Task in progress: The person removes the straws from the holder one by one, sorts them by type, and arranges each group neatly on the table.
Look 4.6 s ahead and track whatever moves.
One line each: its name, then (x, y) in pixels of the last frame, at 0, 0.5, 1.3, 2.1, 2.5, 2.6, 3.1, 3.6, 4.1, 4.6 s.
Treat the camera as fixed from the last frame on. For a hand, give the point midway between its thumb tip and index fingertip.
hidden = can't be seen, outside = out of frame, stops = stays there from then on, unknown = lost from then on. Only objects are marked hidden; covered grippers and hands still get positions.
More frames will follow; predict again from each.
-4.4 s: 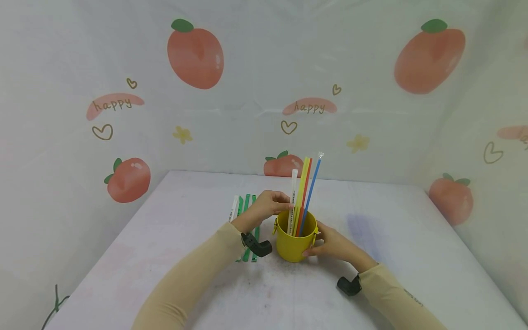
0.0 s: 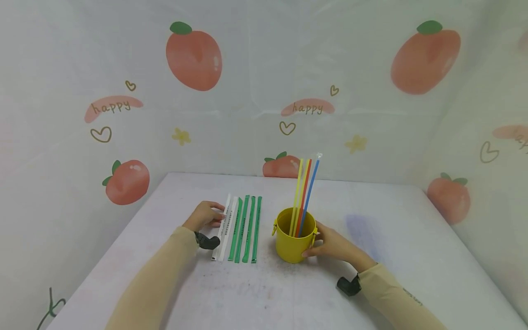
white paper-wrapped straw: (222, 226) (222, 227) (221, 227) (221, 227) (222, 227) (222, 227) (226, 206) stops
left hand: (221, 215) (222, 216) (221, 216) (221, 216) (221, 215) (220, 215) (222, 200) (251, 188) (277, 188) (286, 190)

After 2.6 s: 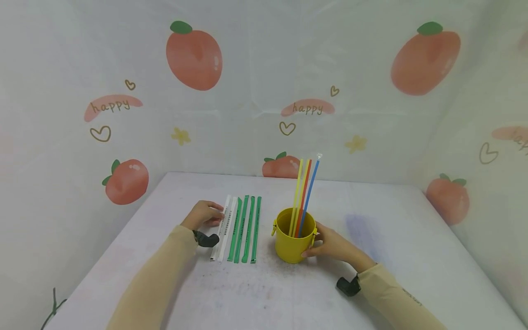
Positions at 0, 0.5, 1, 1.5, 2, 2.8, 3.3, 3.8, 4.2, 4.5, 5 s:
yellow straw: (296, 198) (296, 198) (296, 198) (296, 198) (296, 198) (296, 198) (296, 198) (292, 195) (285, 181) (280, 170) (258, 154)
left hand: (219, 215) (222, 200) (251, 188) (277, 188) (286, 191) (295, 198) (295, 201) (292, 198) (285, 179) (278, 164) (254, 143)

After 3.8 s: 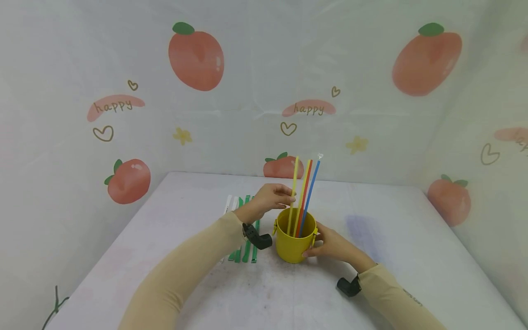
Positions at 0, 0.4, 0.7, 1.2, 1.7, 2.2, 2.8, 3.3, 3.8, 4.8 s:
yellow straw: (293, 195) (286, 181) (280, 170) (258, 154) (236, 163) (224, 186) (215, 211) (214, 227) stops
left hand: (292, 198) (285, 179) (279, 164) (255, 143) (232, 150) (220, 174) (213, 198) (214, 214) stops

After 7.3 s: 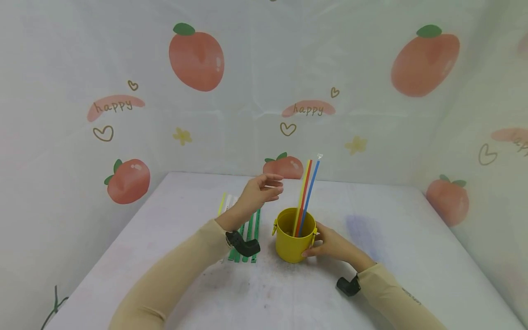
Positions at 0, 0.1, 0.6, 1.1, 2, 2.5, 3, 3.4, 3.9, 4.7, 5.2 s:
yellow straw: (301, 198) (301, 198) (301, 198) (301, 198) (301, 198) (294, 195) (287, 187) (282, 178) (266, 167) (233, 183) (219, 196)
left hand: (280, 185) (284, 186) (292, 192) (298, 199) (299, 205) (293, 198) (286, 184) (279, 168) (261, 155) (230, 172) (216, 186)

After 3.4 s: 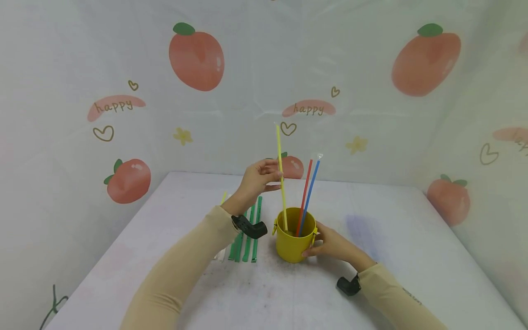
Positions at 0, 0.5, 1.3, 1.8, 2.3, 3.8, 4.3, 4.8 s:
yellow straw: (282, 178) (266, 167) (234, 182) (220, 194) (208, 214) (207, 229) stops
left hand: (279, 168) (261, 155) (231, 172) (217, 185) (208, 204) (208, 217) stops

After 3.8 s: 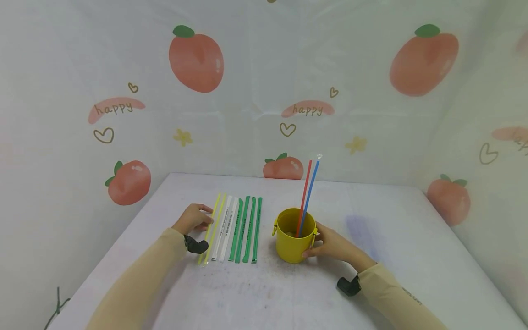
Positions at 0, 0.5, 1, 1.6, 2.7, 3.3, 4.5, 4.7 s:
yellow straw: (210, 228) (211, 226) (210, 227) (215, 206) stops
left hand: (208, 218) (209, 218) (209, 218) (207, 207) (268, 180) (294, 188) (303, 200) (303, 201)

